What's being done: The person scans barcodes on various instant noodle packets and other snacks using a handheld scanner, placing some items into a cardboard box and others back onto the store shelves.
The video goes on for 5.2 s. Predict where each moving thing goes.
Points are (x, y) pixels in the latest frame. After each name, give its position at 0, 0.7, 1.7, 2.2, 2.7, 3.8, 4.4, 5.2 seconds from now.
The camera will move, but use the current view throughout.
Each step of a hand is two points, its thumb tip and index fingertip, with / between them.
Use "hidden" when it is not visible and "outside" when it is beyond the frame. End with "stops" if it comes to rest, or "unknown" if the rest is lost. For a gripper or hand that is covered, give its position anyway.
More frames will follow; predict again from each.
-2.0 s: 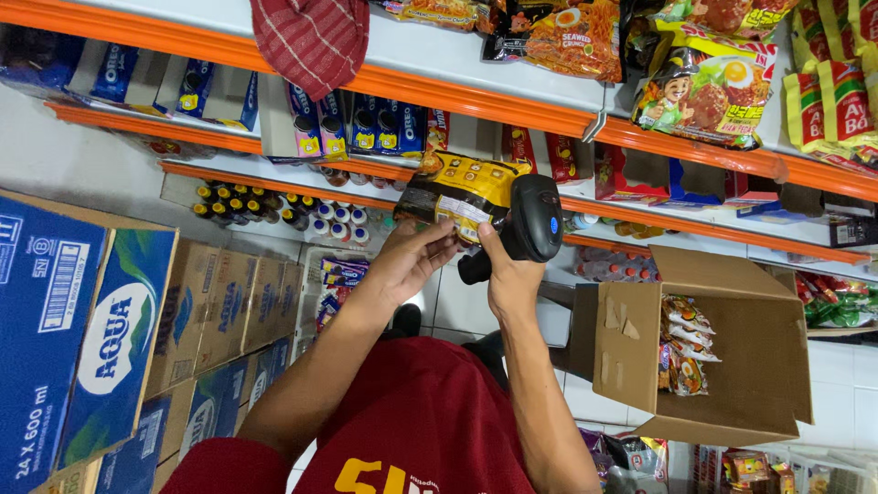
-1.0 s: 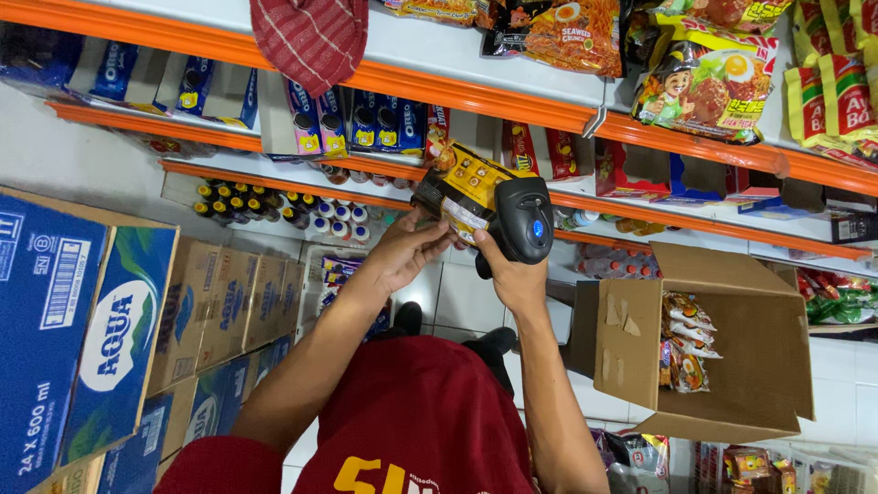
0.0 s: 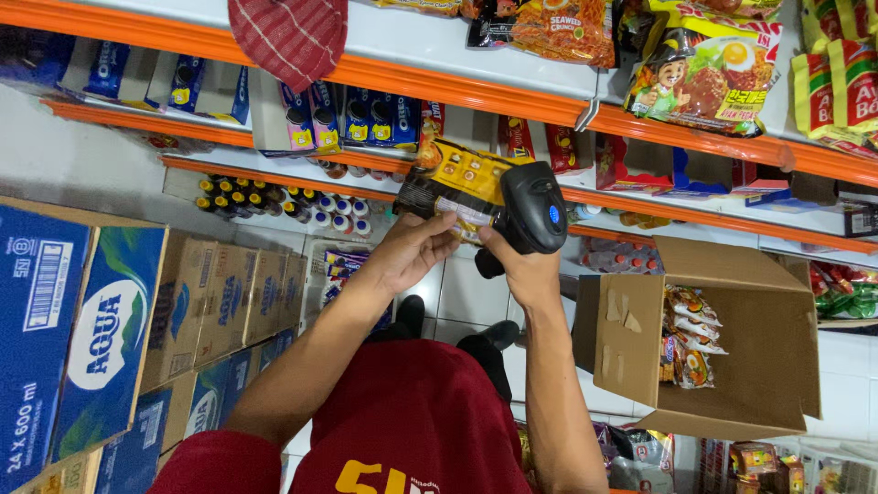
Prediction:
black handheld barcode scanner: (531, 210) (530, 202) (467, 252) (460, 253) (531, 158) outside outside (613, 369)
yellow instant noodle packet: (456, 188) (446, 180) (402, 147) (396, 139) (434, 137) outside outside hidden
left hand: (447, 217)/(458, 216) (444, 214)/(444, 206) (420, 195)/(414, 170) (416, 188)/(416, 174) (416, 167)/(390, 127) outside outside (588, 342)/(605, 331)
right hand: (479, 236)/(497, 207) (480, 226)/(496, 204) (439, 270)/(445, 267) (428, 274)/(435, 273) (458, 181)/(497, 137) outside outside (596, 367)/(603, 369)

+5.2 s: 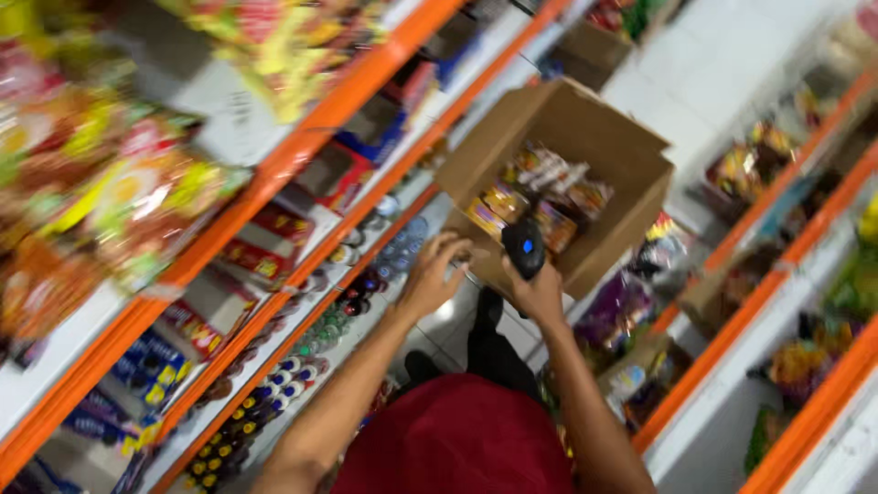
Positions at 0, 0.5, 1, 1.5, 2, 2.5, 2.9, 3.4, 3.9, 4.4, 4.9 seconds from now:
black handheld barcode scanner: (523, 247) (562, 208) (468, 224) (461, 231) (537, 209) (564, 209) (575, 200) (574, 196) (575, 190) (572, 203) (548, 219)
yellow instant noodle packet: (490, 213) (490, 213) (490, 213) (473, 200) (538, 191) (514, 200) (531, 185) (534, 178) (527, 166) (509, 152) (504, 147)
left hand: (465, 267)/(467, 245) (485, 263)/(482, 243) (503, 244)/(494, 227) (501, 244)/(492, 225) (517, 259)/(490, 201) (484, 231)/(460, 209) (491, 210)/(472, 187) (496, 202)/(495, 202) (506, 194)/(496, 195) (500, 180)/(488, 175) (500, 175)/(486, 169)
right hand: (507, 262)/(519, 254) (547, 211)/(541, 212) (468, 232)/(483, 207) (469, 243)/(465, 226) (532, 230)/(517, 218) (542, 222)/(543, 212) (542, 222)/(552, 205) (536, 220)/(551, 199) (537, 214)/(551, 194) (552, 216)/(548, 207) (530, 236)/(528, 233)

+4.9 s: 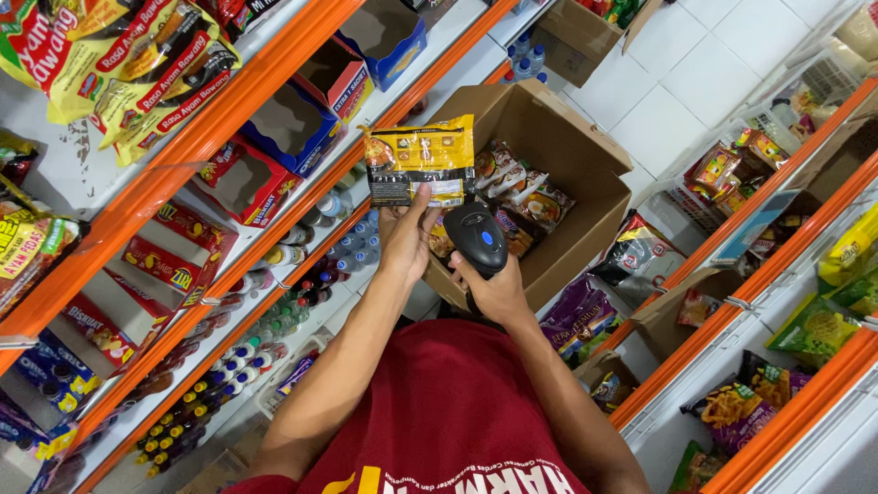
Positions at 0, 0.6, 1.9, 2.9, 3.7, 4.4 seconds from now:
black handheld barcode scanner: (476, 239) (510, 212) outside outside (255, 324) (542, 192)
yellow instant noodle packet: (420, 163) (416, 175) outside outside outside hidden
left hand: (425, 190)/(415, 181) (420, 202)/(403, 194) outside outside (225, 320)/(217, 322) (446, 262)/(454, 243)
right hand: (454, 258)/(455, 253) (479, 229)/(479, 222) outside outside (268, 341)/(249, 315) (522, 207)/(524, 205)

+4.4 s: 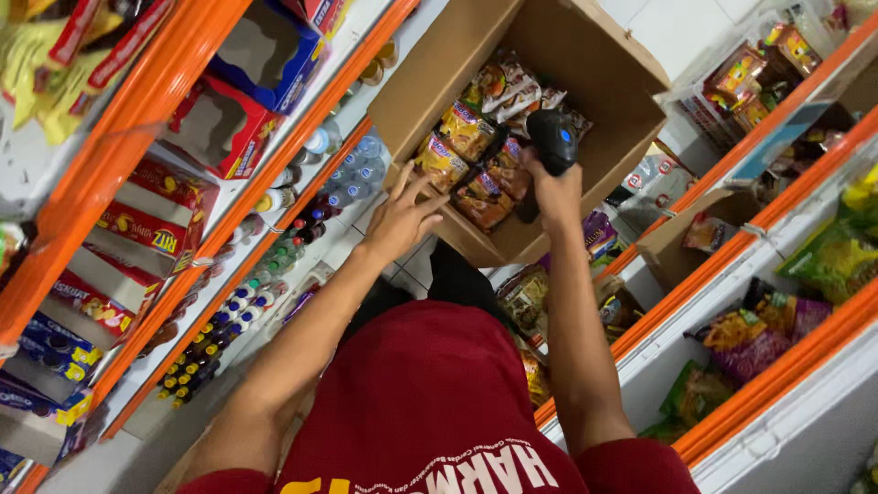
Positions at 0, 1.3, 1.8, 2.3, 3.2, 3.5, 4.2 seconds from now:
black handheld barcode scanner: (551, 141) (464, 196) (530, 121) (507, 154) (385, 217) (332, 237) (305, 248)
black and orange noodle packet: (483, 200) hidden (491, 175) (439, 193) (292, 246) (243, 268) (197, 272)
left hand: (439, 218)/(448, 197) (453, 207)/(448, 200) (469, 228)/(459, 164) (420, 242)/(412, 197) (285, 262)/(291, 235) (254, 276)/(263, 251) (234, 279)/(229, 260)
right hand: (527, 158)/(529, 155) (480, 198)/(473, 181) (514, 167)/(520, 145) (491, 176)/(493, 157) (354, 247)/(365, 217) (307, 269)/(313, 240) (283, 280)/(287, 254)

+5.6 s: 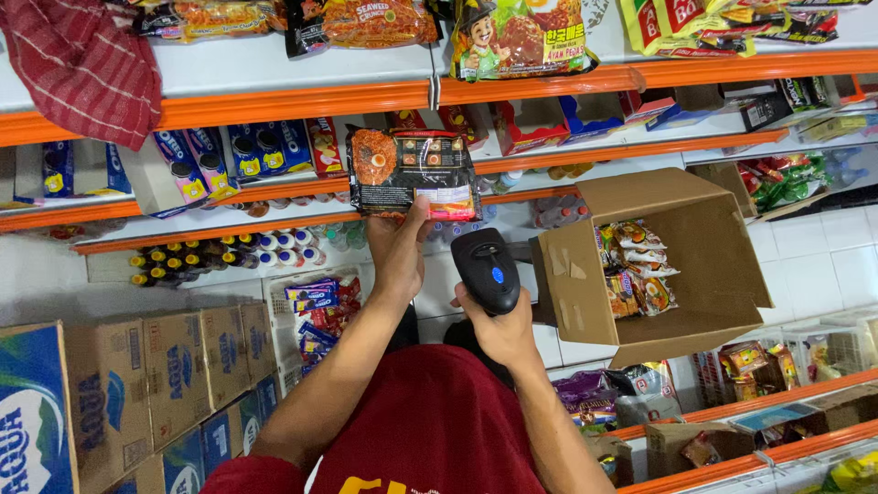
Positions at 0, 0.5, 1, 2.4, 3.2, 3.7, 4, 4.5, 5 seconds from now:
black handheld barcode scanner: (486, 270) (499, 266) (535, 202) (406, 88) (526, 282) (601, 294) (557, 290) (549, 296) (585, 284)
black and orange noodle packet: (412, 174) (420, 181) (443, 199) outside hidden hidden hidden hidden hidden
black and orange noodle packet: hidden hidden hidden hidden hidden (522, 313) (522, 313) (522, 313) (558, 302)
left hand: (422, 200)/(414, 191) (431, 210)/(415, 197) (418, 226)/(438, 216) (351, 15)/outside (494, 267)/(493, 263) (543, 315)/(566, 284) (545, 314)/(564, 289) (555, 316)/(572, 285) (559, 327)/(574, 281)
right hand: (459, 290)/(461, 293) (470, 284)/(468, 280) (481, 227)/(504, 189) (365, 119)/(371, 111) (506, 293)/(510, 280) (586, 300)/(585, 295) (550, 303)/(562, 299) (545, 312)/(557, 302) (579, 300)/(572, 294)

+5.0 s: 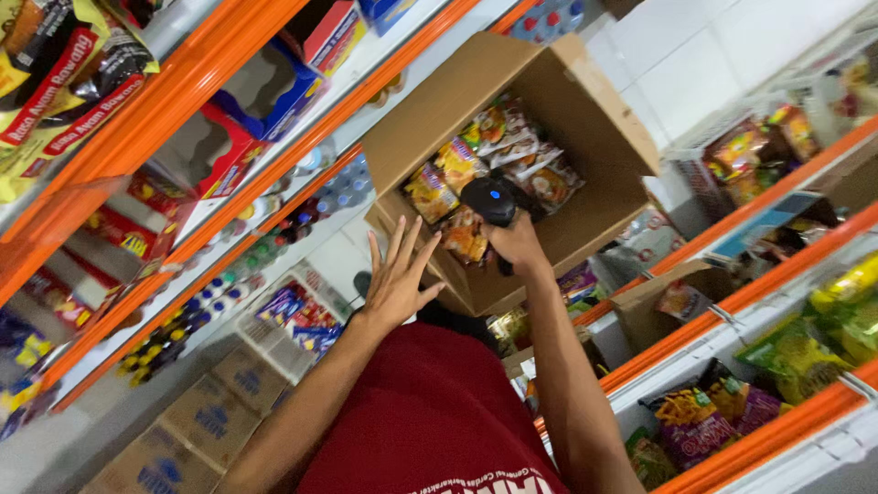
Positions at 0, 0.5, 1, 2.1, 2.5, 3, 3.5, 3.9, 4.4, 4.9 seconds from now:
black handheld barcode scanner: (490, 202) (493, 219) (357, 246) (190, 295) (194, 295) (197, 330) (195, 345) (193, 333) (0, 299) outside
black and orange noodle packet: (466, 236) (424, 226) (272, 268) (136, 308) (126, 309) (107, 299) (105, 304) (93, 307) outside outside
left hand: (442, 288)/(437, 231) (393, 266)/(387, 235) (253, 301)/(236, 266) (164, 323)/(170, 304) (152, 326)/(160, 305) (127, 320)/(129, 304) (123, 323)/(124, 307) (119, 330)/(118, 310) (9, 361)/outside outside
right hand: (484, 228)/(481, 218) (466, 251)/(469, 225) (331, 273)/(333, 245) (189, 333)/(185, 304) (191, 330)/(189, 306) (195, 355)/(201, 349) (195, 374)/(202, 367) (192, 361)/(193, 346) (6, 347)/outside outside

